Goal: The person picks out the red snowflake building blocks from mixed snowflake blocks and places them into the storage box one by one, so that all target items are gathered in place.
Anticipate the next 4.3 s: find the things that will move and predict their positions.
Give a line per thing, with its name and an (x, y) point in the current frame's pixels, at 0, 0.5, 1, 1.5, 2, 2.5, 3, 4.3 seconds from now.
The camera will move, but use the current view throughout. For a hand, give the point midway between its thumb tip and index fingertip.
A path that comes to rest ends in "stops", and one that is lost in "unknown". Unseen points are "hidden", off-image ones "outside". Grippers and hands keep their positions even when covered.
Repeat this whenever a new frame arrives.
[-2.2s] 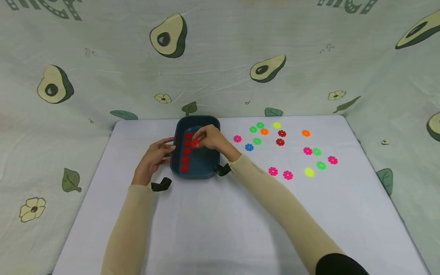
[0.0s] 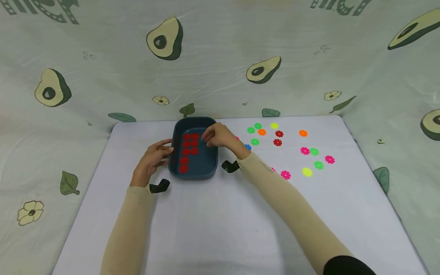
red snowflake block: (278, 142) (278, 142) (278, 142) (278, 142) (278, 142) (277, 142) (276, 145) (248, 150)
right hand: (206, 142) (231, 142) (260, 142) (281, 142) (286, 142) (280, 142) (279, 144) (251, 148)

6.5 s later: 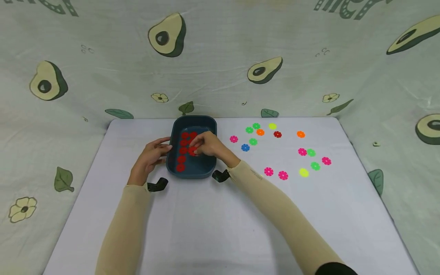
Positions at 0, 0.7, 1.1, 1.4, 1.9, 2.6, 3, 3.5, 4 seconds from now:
right hand: (192, 151) (191, 152) (191, 154) (191, 155) (193, 154) (211, 145) (233, 141) (263, 135) (281, 134)

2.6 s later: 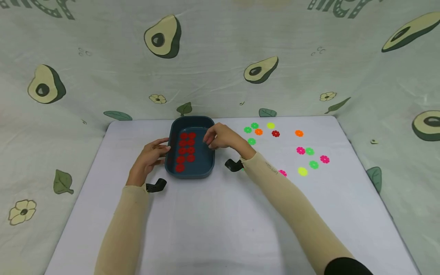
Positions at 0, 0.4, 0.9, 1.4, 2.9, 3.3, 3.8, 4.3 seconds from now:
red snowflake block: (276, 134) (276, 134) (276, 134) (276, 134) (276, 133) (275, 133) (272, 138) (265, 143)
right hand: (209, 145) (231, 141) (261, 134) (279, 133) (280, 133) (279, 134) (275, 136) (268, 141)

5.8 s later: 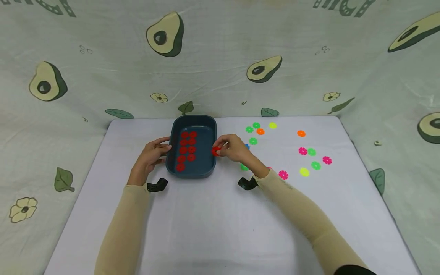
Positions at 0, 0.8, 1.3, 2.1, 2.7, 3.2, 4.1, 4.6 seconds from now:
red snowflake block: (216, 151) (197, 152) (191, 155) (190, 161) (190, 166) stops
right hand: (217, 150) (198, 150) (192, 154) (189, 161) (190, 164) (193, 158) (235, 147) (261, 148)

